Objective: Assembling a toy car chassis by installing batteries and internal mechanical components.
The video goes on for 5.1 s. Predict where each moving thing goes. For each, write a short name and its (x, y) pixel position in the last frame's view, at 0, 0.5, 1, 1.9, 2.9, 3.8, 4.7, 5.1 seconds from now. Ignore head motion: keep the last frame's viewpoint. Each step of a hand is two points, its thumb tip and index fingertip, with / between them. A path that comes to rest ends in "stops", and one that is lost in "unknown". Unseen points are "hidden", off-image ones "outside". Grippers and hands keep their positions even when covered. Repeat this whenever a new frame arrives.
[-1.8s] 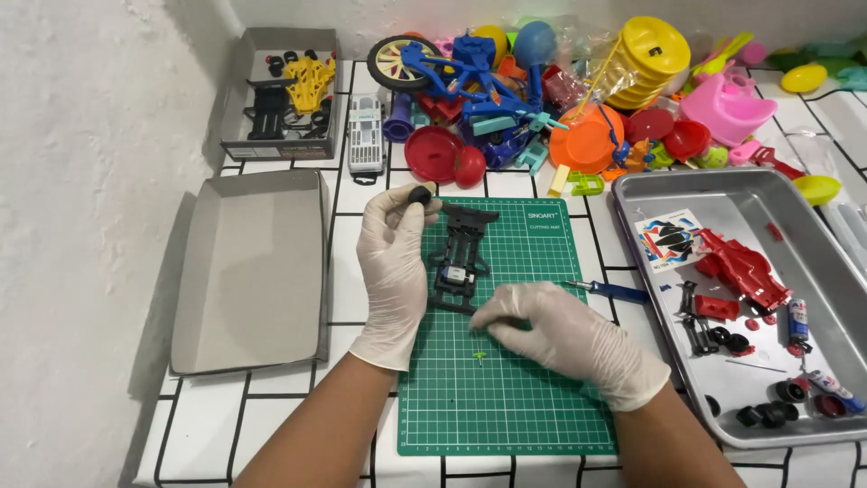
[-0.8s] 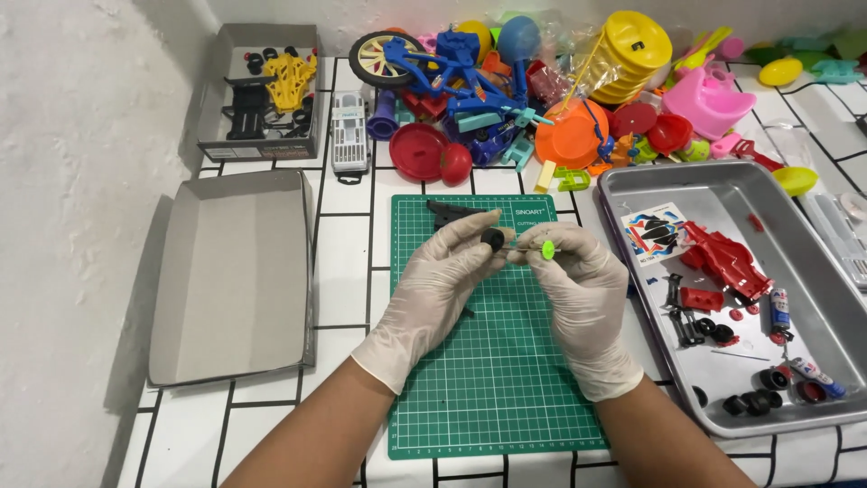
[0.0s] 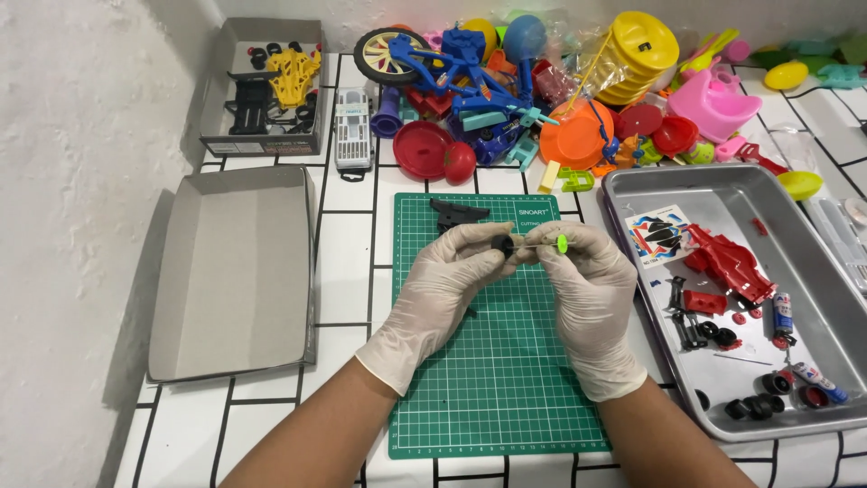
black toy car chassis: (457, 220) (457, 220) (457, 220) (457, 220) (462, 266) (455, 247) (479, 261) (472, 255)
small black wheel: (503, 245) (505, 253) (506, 260) (486, 233) (536, 219) (518, 237) (523, 236) (515, 234)
metal axle with green gear: (555, 244) (553, 241) (553, 236) (519, 206) (555, 185) (504, 193) (492, 207) (493, 203)
left hand: (508, 254)/(509, 224) (508, 260)/(510, 236) (505, 258)/(511, 247) (487, 233)/(490, 216) (423, 249)/(435, 215) (447, 277)/(422, 253) (470, 276)/(453, 229) (460, 282)/(447, 218)
right hand: (535, 245)/(545, 241) (533, 244)/(538, 241) (528, 240)/(528, 240) (504, 251)/(516, 217) (529, 226)/(541, 205) (516, 238)/(512, 223) (519, 242)/(516, 226) (506, 244)/(506, 223)

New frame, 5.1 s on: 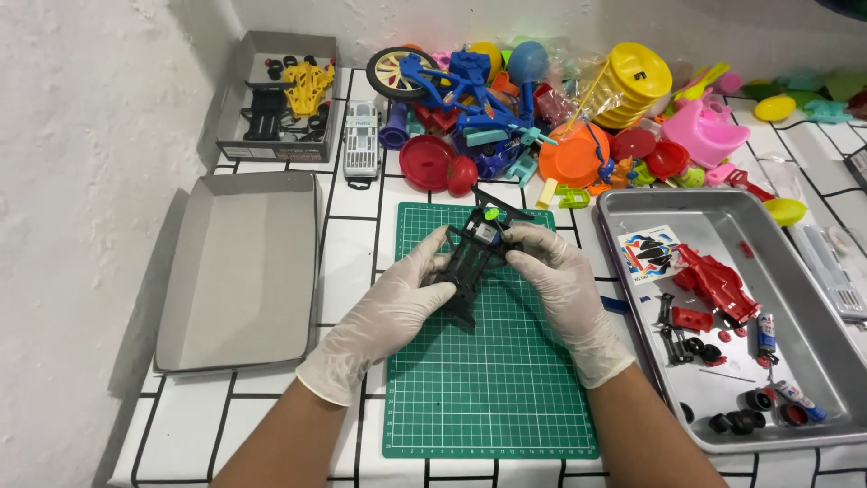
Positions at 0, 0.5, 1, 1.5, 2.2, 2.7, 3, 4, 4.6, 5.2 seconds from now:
black toy car chassis: (471, 263) (474, 263) (464, 279) (462, 275) (464, 280) stops
metal axle with green gear: (493, 216) (497, 211) (487, 231) (468, 240) (466, 246) stops
left hand: (459, 288)/(449, 228) (441, 242)/(423, 205) (465, 264)/(463, 226) (465, 268)/(463, 223) (462, 247)/(466, 228) (469, 247)/(465, 231) (467, 246)/(463, 231) (468, 255)/(461, 226) (464, 254)/(458, 226) (466, 251)/(464, 231)
right hand: (504, 255)/(505, 235) (508, 253)/(509, 232) (508, 260)/(511, 239) (505, 264)/(512, 242) (501, 262)/(507, 240) (501, 263)/(506, 242) (500, 265)/(502, 248) (509, 266)/(519, 249) (510, 261)/(524, 233) (500, 259)/(495, 240)

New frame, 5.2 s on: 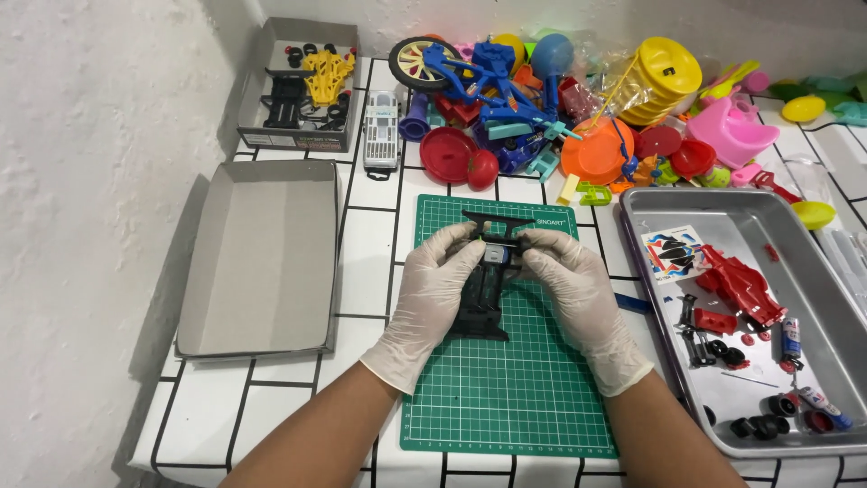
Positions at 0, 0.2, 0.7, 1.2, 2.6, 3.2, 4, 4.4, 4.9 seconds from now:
black toy car chassis: (488, 275) (489, 275) (490, 275) (490, 275) (488, 278) (486, 295) (497, 294) stops
metal axle with green gear: (489, 240) (489, 240) (490, 243) (488, 243) (488, 242) (479, 255) (485, 255) (486, 256) (488, 261)
left hand: (490, 244)/(488, 224) (493, 244)/(493, 225) (499, 248)/(492, 222) (498, 245)/(489, 220) (488, 249)/(476, 223) (488, 281)/(474, 214) (497, 276)/(475, 208) (497, 279)/(477, 207) (498, 281)/(484, 208)
right hand: (522, 253)/(517, 234) (525, 252)/(518, 234) (527, 254)/(527, 231) (529, 256)/(529, 233) (530, 254)/(534, 230) (521, 257)/(520, 238) (524, 256)/(528, 233) (515, 261)/(522, 237) (509, 264)/(511, 257)

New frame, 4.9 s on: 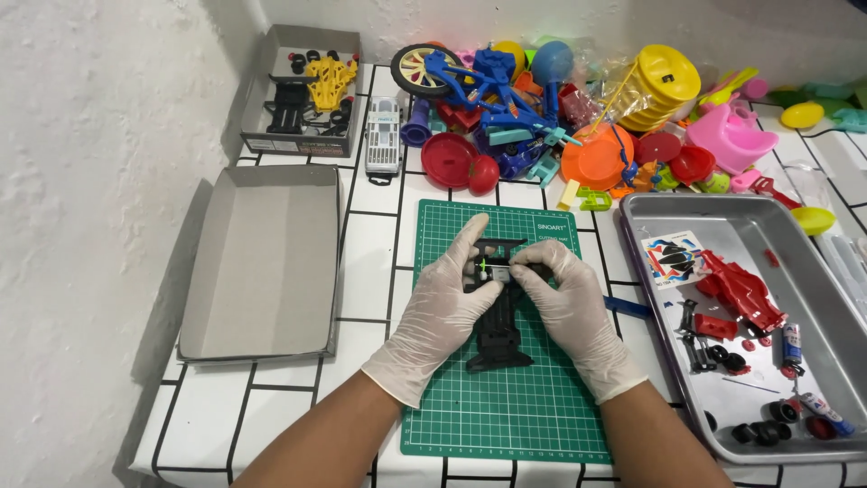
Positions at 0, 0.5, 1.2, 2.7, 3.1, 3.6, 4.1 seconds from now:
black toy car chassis: (497, 305) (505, 306) (489, 306) (489, 306) (485, 291) stops
left hand: (499, 286)/(484, 213) (503, 286)/(492, 212) (482, 279)/(463, 217) (475, 264)/(477, 263) (481, 259)/(485, 258) (485, 250)/(487, 245) (478, 248)/(485, 237)
right hand: (509, 269)/(511, 262) (522, 261)/(520, 262) (518, 262)/(522, 250) (510, 291)/(507, 279) (512, 276)/(512, 274) stops

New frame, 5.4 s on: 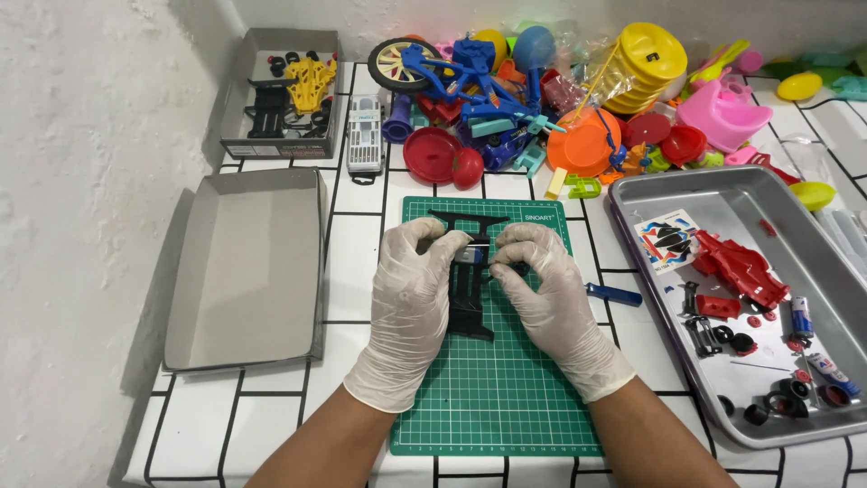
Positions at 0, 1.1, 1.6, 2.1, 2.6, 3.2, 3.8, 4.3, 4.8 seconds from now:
metal axle with green gear: (478, 245) (468, 246) (465, 243) (460, 246) (461, 248) (458, 239) (462, 241) (471, 248) (474, 247)
left hand: (468, 252)/(465, 232) (450, 249)/(457, 224) (453, 251)/(460, 221) (447, 247)/(457, 224) (437, 243)/(445, 218) (462, 239)/(469, 234) (459, 244)/(463, 233) (487, 257)/(485, 231) (488, 269)/(475, 227)
right hand: (491, 266)/(495, 267) (497, 262)/(498, 264) (504, 257)/(502, 260) (501, 259)/(501, 261) (499, 261)/(498, 262) (490, 265)/(493, 264) (499, 262)/(502, 239) (514, 252)/(512, 246) (516, 255)/(514, 257)

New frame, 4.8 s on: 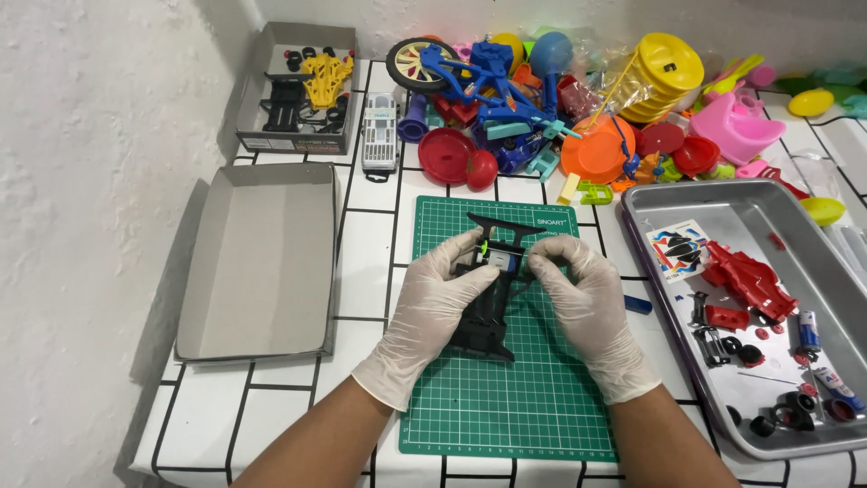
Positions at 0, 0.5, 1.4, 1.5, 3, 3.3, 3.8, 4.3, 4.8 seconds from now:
left hand: (506, 270)/(493, 228) (509, 271)/(495, 227) (507, 264)/(499, 235) (505, 262)/(495, 235) (496, 262)/(478, 222) (494, 255)/(482, 221) (467, 246)/(473, 226) (469, 245)/(469, 231) (459, 245)/(467, 245)
right hand: (532, 258)/(530, 259) (533, 258)/(534, 259) (523, 258)/(517, 252) (525, 255)/(519, 241) stops

